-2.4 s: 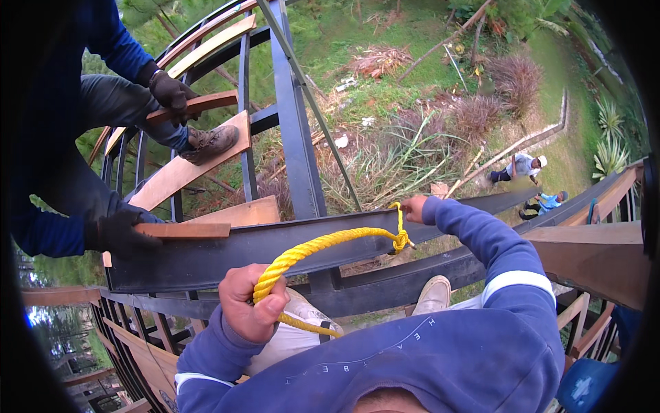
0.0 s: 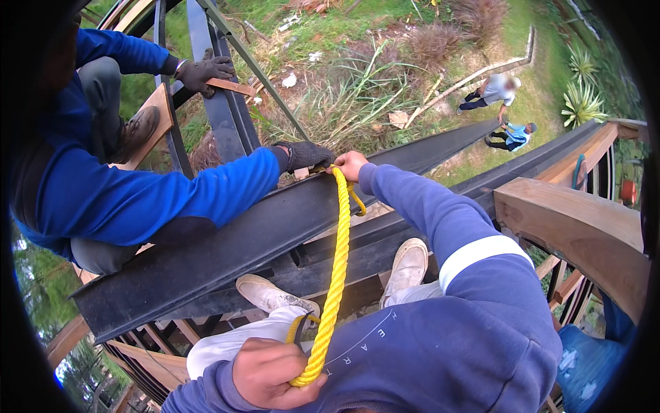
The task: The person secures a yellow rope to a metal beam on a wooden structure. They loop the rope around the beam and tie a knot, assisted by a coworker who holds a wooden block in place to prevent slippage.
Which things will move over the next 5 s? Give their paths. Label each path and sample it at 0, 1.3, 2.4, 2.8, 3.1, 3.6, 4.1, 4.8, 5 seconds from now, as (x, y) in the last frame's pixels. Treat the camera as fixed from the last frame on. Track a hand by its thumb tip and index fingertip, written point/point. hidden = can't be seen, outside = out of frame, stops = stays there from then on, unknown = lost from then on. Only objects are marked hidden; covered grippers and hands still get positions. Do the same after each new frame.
yellow rope: (339, 263) (389, 238) (402, 228) (428, 209) (411, 163) (409, 166) (411, 161) (343, 303) (343, 301)
long black metal beam: (289, 217) (269, 248) stops
left hand: (323, 379)/(299, 377) (332, 410)/(326, 404) (328, 402)/(321, 394) (318, 304)/(325, 313) (310, 219)/(334, 233) (323, 236)/(312, 235) (332, 239)/(321, 210) (325, 251)/(311, 238) (330, 250)/(322, 262)
right hand: (332, 167)/(337, 170) (317, 194)/(310, 196) (292, 210)/(298, 201) (313, 214)/(315, 217) (330, 208)/(342, 232) (340, 197)/(350, 224) (334, 196)/(345, 222) (318, 313)/(324, 310) (323, 317)/(323, 314)

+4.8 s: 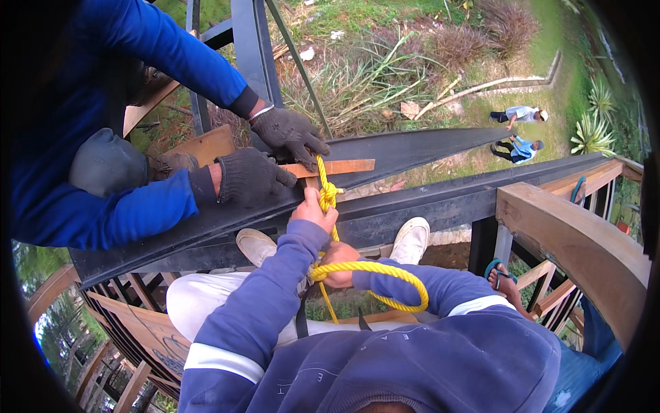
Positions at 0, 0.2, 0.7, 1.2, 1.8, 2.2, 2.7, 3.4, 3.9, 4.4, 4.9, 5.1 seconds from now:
yellow rope: (345, 266) (344, 266) (331, 265) (323, 220) (325, 209) (330, 199) (326, 223) (275, 208) (280, 213) (281, 207) (270, 210) (272, 207)
wooden block: (328, 167) (328, 167) (328, 167) (328, 167) (328, 167) (328, 167) (328, 167) (328, 167) (328, 167) (319, 184) (327, 178) (326, 179)
left hand: (333, 213)/(320, 200) (337, 213)/(327, 226) (333, 220)/(326, 227) (327, 220)/(320, 231) (325, 213)/(329, 222) (319, 218)/(328, 227) (317, 243)/(328, 250) (257, 214)/(260, 214) (251, 219)/(247, 215) (252, 217)/(247, 213) (234, 225)/(229, 224) (242, 228)/(240, 229)
right hand: (320, 274)/(326, 272) (325, 278)/(326, 275) (349, 255)/(348, 244) (321, 270)/(323, 273) (333, 270)/(329, 264) (331, 287)/(332, 279) (368, 242)/(366, 231) (308, 215)/(295, 206) (337, 183)/(333, 177) (340, 193)/(335, 184) (339, 190)/(332, 181) (340, 188)/(332, 178)

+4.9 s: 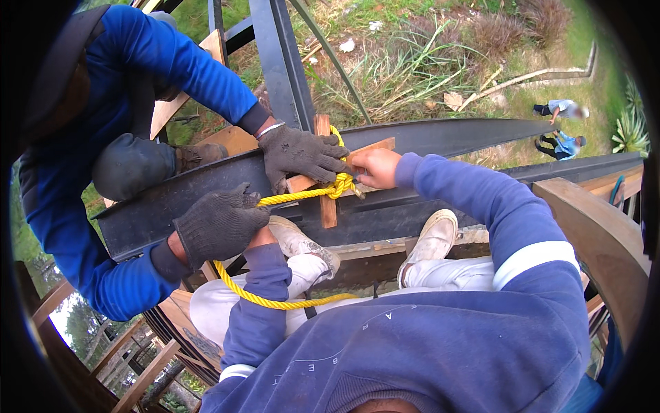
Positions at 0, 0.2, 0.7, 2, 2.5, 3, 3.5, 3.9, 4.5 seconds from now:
yellow rope: (294, 196) (294, 193) (263, 187) (263, 187) (263, 187) (263, 187) (263, 187) (271, 209) (288, 222)
wooden block: (341, 165) (342, 166) (334, 170) (355, 160) (338, 168) (339, 170) (331, 169) (334, 170) (350, 167)
left hand: (259, 210)/(255, 209) (266, 213)/(264, 214) (299, 219)/(298, 219) (236, 199)/(234, 200) (305, 221)/(295, 220) (319, 234)/(307, 232) (278, 198)/(271, 190) (233, 231)/(216, 227) (251, 268)/(234, 276)
right hand: (363, 179)/(356, 169) (364, 177)/(357, 167) (370, 168)/(364, 159) (386, 134)/(384, 128) (371, 174)/(368, 162) (368, 176)/(365, 163) (370, 173)/(365, 162) (379, 171)/(377, 154) (220, 335)/(223, 315)

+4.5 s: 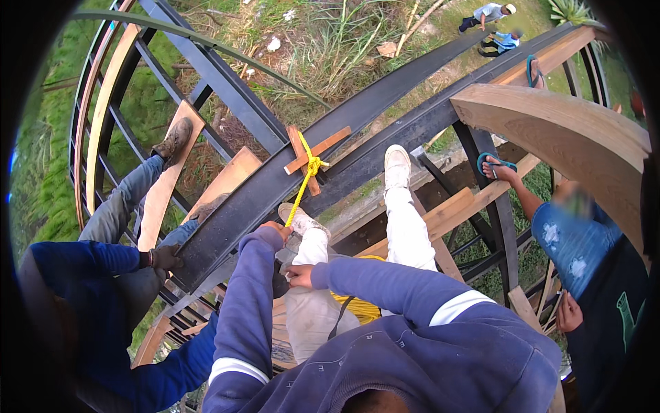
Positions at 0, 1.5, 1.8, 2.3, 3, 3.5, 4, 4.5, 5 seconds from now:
yellow rope: (299, 196) (273, 180) (268, 188) (270, 198) (276, 201) (278, 198) (273, 200) (275, 195) (278, 205)
left hand: (291, 228)/(283, 239) (238, 191)/(239, 200) (237, 204)/(237, 215) (237, 220)/(236, 232) (245, 226)/(242, 239) (246, 222)/(242, 234) (237, 219)/(234, 231) (233, 215)/(229, 228) (253, 229)/(249, 240)
right hand: (290, 280)/(286, 271) (244, 248)/(250, 246) (245, 258)/(250, 255) (244, 267)/(248, 263) (247, 276)/(253, 272) (245, 272)/(250, 268) (239, 273)/(245, 269) (237, 273)/(242, 269) (247, 271)/(253, 270)

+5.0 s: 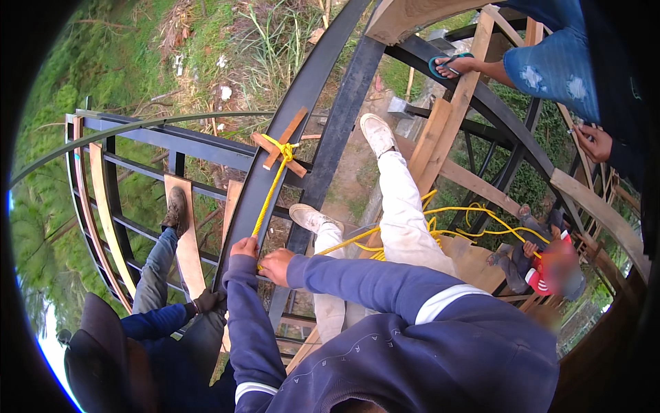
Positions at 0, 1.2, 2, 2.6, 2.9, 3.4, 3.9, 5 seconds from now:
yellow rope: (266, 204) (262, 161) (295, 152) (287, 147) (288, 143) (309, 146) (312, 153) (328, 140)
long black metal beam: (284, 134) (272, 121) (273, 112) (277, 105) (277, 102) (284, 91) (280, 96) (279, 94)
left hand: (255, 235)/(257, 246) (296, 214)/(293, 209) (300, 205)/(299, 215) (287, 197)/(285, 205) (289, 194)/(285, 201) (323, 199)/(317, 204) (324, 203)/(319, 206) (324, 198)/(322, 200)
right hand: (263, 272)/(269, 269) (250, 205)/(259, 205) (309, 241)/(317, 241) (292, 233)/(300, 234) (291, 228)/(298, 228) (331, 228)/(337, 223) (342, 222)/(343, 221) (346, 187)/(349, 187)

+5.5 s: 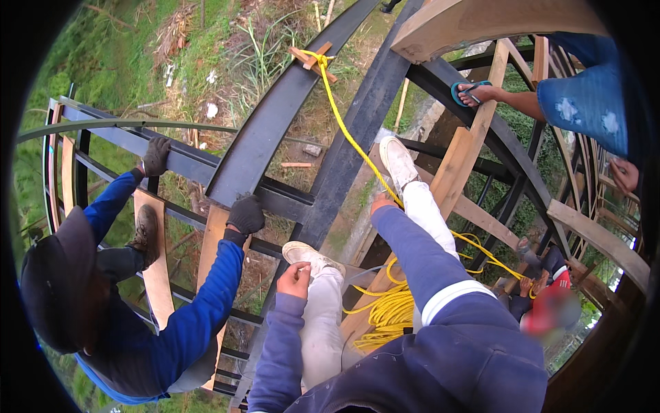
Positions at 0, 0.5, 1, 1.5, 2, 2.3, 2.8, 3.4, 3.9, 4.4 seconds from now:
yellow rope: (356, 147) (443, 175) stops
long black metal beam: (289, 93) (312, 74) stops
left hand: (308, 267)/(308, 265) (276, 362)/(273, 358) (264, 387)/(257, 378) (249, 395)/(246, 389) (248, 385)/(244, 377) (250, 373)/(247, 366) (232, 359)/(230, 354) (225, 337)/(220, 332) (269, 329)/(255, 325) (308, 324)/(296, 312)
right hand: (377, 204)/(383, 201) (448, 282)/(450, 268) (414, 347)/(413, 337) (419, 341)/(418, 333) (427, 343)/(424, 336) (424, 348)/(422, 340) (427, 347)/(423, 342) (412, 367)/(409, 364) (425, 372)/(422, 366) (380, 389)/(376, 385)

